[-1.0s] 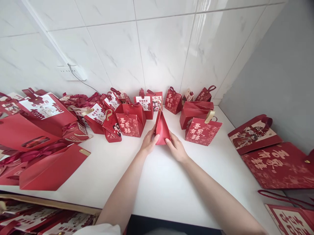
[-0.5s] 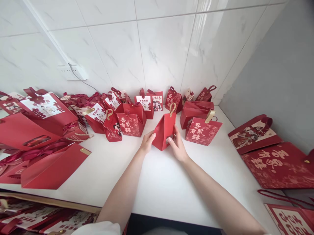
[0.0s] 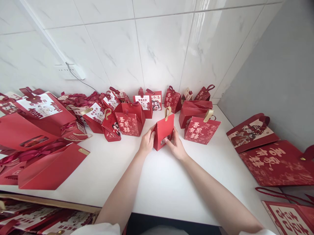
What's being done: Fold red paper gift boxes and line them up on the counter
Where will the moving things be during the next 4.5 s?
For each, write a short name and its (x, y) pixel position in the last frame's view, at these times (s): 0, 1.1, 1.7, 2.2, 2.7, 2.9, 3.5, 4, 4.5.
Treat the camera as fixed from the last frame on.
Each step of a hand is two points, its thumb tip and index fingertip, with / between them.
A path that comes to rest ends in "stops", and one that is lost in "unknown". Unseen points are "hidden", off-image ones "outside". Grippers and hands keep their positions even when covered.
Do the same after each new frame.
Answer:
red window gift box with gold loop: (164, 131) (164, 127) (164, 126) (163, 127) (164, 129) (165, 128) (167, 128) (165, 122) (154, 122)
left hand: (154, 131)/(156, 124) (154, 130)/(157, 125) (154, 130)/(157, 125) (153, 130)/(157, 125) (162, 139)/(159, 127) (157, 132)/(159, 132) (157, 132)/(158, 126) (155, 131)/(158, 127) (143, 126)/(159, 128)
right hand: (166, 138)/(171, 124) (174, 132)/(172, 134) (173, 132)/(172, 134) (173, 132)/(172, 134) (177, 133)/(175, 124) (172, 133)/(174, 125) (178, 130)/(173, 129) (170, 139)/(164, 133) (169, 138)/(174, 126)

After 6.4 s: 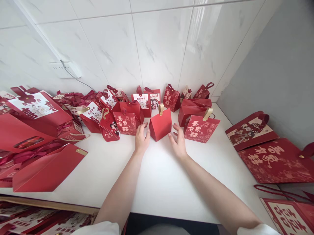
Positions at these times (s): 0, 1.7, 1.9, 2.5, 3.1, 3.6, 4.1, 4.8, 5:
left hand: (150, 131)/(148, 123) (151, 126)/(154, 123) (151, 127)/(154, 122) (152, 133)/(152, 125) (154, 130)/(155, 127) (152, 129)/(154, 127) (152, 129)/(154, 127) (164, 143)/(148, 122) (162, 139)/(149, 121)
right hand: (170, 134)/(171, 126) (171, 133)/(166, 131) (171, 132)/(168, 131) (170, 134)/(173, 129) (172, 132)/(172, 130) stops

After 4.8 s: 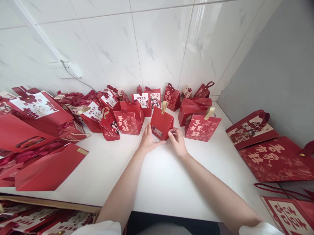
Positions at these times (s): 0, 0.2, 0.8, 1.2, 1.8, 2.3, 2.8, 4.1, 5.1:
left hand: (165, 142)/(148, 121) (162, 138)/(149, 121) (155, 130)/(154, 121) (156, 131)/(155, 122) (156, 131)/(154, 122) (153, 129)/(156, 127) unknown
right hand: (170, 133)/(170, 131) (169, 134)/(170, 129) (169, 133)/(168, 131) (169, 132)/(168, 132) (169, 132)/(169, 132) (171, 132)/(170, 134) (172, 131)/(176, 127) (167, 134)/(164, 137) (168, 133)/(170, 128)

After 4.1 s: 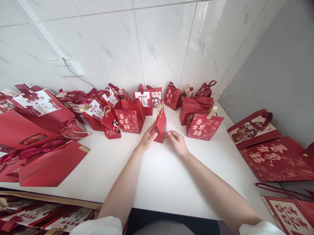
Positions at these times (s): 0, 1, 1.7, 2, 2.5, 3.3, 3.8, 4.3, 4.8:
red window gift box with gold loop: (159, 127) (164, 127) (164, 128) (165, 128) (164, 131) stops
right hand: (168, 133)/(165, 136) (169, 131)/(171, 127) unknown

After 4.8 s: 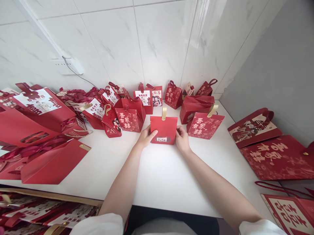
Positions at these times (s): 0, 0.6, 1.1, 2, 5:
left hand: (158, 130)/(158, 125) (157, 129)/(157, 124) (156, 129)/(157, 124) (151, 126)/(153, 128) unknown
right hand: (174, 129)/(172, 128) (174, 129)/(172, 129) (174, 129)/(172, 129) (160, 147)/(158, 146) (169, 142)/(167, 142)

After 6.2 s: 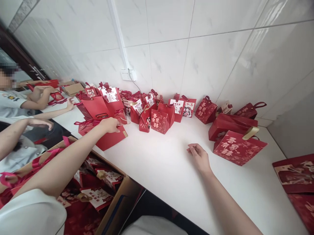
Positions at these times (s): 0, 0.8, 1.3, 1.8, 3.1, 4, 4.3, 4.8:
red window gift box with gold loop: (112, 137) (184, 127) (187, 136) (185, 134) (182, 136) (184, 144) stops
left hand: (122, 132)/(118, 130) (182, 120)/(181, 110) (179, 127)/(180, 124) (179, 129)/(178, 123) (178, 125)/(178, 113) (186, 131)/(187, 135) (187, 132)/(186, 138) (187, 131)/(184, 138)
right hand: (191, 146)/(189, 146) (195, 143)/(192, 143) (202, 137)/(205, 129) (199, 134)/(200, 127) (190, 140)/(192, 130) (189, 143)/(192, 135) (189, 143)/(188, 135) (186, 142)/(188, 135)

